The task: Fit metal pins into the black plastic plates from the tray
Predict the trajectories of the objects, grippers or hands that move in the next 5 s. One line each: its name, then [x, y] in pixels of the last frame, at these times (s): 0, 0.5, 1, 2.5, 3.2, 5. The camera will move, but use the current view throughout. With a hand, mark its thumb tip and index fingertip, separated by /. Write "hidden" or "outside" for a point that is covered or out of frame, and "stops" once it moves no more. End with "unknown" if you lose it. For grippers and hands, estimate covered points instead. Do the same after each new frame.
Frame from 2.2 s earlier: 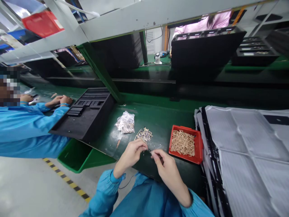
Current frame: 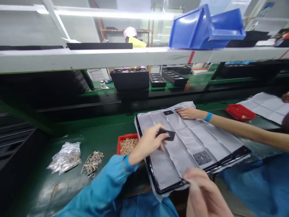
black plastic plate: [166, 134] [121, 166] [116, 165] [106, 178] [99, 181] [103, 119]
left hand: [168, 135]/[168, 135] [122, 169]/[129, 164] [118, 169]/[128, 163] [121, 169]/[118, 180] [113, 177]/[120, 179] [117, 112]/[116, 109]

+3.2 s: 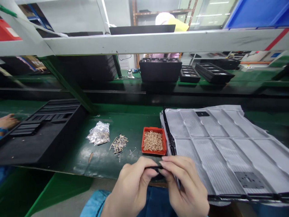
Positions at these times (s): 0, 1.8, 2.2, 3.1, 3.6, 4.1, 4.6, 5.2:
black plastic plate: [158, 171] [138, 106] [142, 105] [142, 105] [142, 105] [142, 105] [142, 105] hidden
small metal pin: hidden hidden hidden [137, 152] [137, 151] [138, 156] [116, 157] hidden
left hand: [155, 167]/[160, 171] [146, 101]/[144, 98] [139, 139]/[137, 137] [137, 146]/[141, 149] [137, 146]/[140, 150] [137, 157]/[141, 154] [111, 156]/[99, 135] [262, 176]/[243, 166]
right hand: [168, 168]/[161, 166] [155, 173]/[151, 165] [153, 170]/[149, 171] [141, 160]/[136, 159] [141, 160]/[136, 159] [141, 159]/[135, 160] [145, 151]/[143, 144] outside/[203, 214]

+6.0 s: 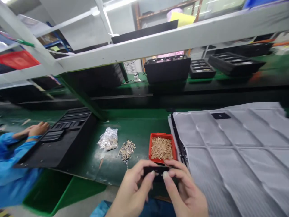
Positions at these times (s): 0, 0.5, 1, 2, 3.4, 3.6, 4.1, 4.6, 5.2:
black plastic plate: [156, 172] [147, 171] [145, 170] [145, 168] [141, 192] [143, 190] [132, 215] outside outside
left hand: [156, 171]/[157, 168] [150, 174]/[156, 169] [149, 173]/[156, 168] [139, 161]/[140, 174] [143, 173]/[149, 191] [146, 182]/[153, 193] [147, 213]/[157, 204] outside outside/[180, 214]
right hand: [167, 176]/[167, 179] [155, 173]/[156, 175] [154, 172]/[154, 174] [164, 184]/[162, 167] [167, 186]/[158, 180] [166, 186]/[158, 183] [168, 209]/[168, 215] outside [188, 200]/[182, 216]

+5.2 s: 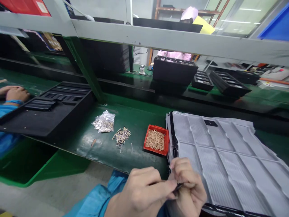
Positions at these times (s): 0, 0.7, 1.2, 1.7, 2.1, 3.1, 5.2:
black plastic plate: [177, 187] [142, 112] [155, 98] stops
black plastic plate: [210, 123] [210, 123] [210, 123] [210, 123] [210, 123] [210, 123] [188, 143]
small metal pin: [132, 146] [132, 146] [132, 146] [132, 149] [136, 149] [139, 153] hidden
left hand: [169, 186]/[177, 184] [145, 118]/[146, 121] [142, 128]/[142, 125] [126, 149]/[130, 148] [137, 144]/[134, 150] [144, 149]/[141, 155] [195, 134]/[198, 134]
right hand: [186, 174]/[178, 186] [158, 148]/[159, 142] unknown

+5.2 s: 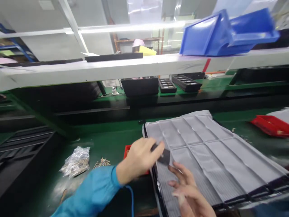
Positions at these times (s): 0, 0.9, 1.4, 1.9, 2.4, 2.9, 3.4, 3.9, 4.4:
black plastic plate: [161, 154] [129, 185] [127, 182] [126, 185] [123, 187] [120, 195] [117, 197] [121, 203] [114, 206]
left hand: [158, 146]/[164, 143] [126, 189]/[128, 175] [123, 178]/[126, 175] [117, 176]/[122, 180] [111, 179]/[120, 181] [109, 181]/[114, 196] [126, 186]/[115, 196] [110, 196]/[117, 204] [108, 213]/[115, 204]
right hand: [181, 194]/[173, 198] [134, 180]/[132, 184] [132, 177]/[128, 179] [128, 182]/[124, 179] [132, 184]/[132, 173] [126, 191]/[127, 185] [128, 203]/[128, 192] [133, 200]/[120, 195] [129, 194]/[122, 208]

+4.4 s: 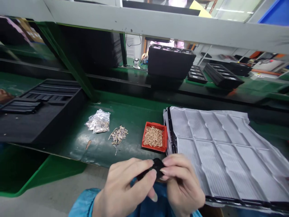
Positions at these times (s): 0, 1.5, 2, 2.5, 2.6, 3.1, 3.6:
black plastic plate: [153, 169] hidden hidden outside [197, 216] [192, 181] [193, 184]
black tray with white foam liner: [217, 149] [244, 152] [263, 146] [250, 156] [242, 152] [254, 145] outside
left hand: [150, 173]/[162, 170] [180, 177]/[180, 181] [188, 142]/[192, 147] [202, 152]/[204, 156] [202, 152]/[205, 156] [224, 118]/[220, 125] outside

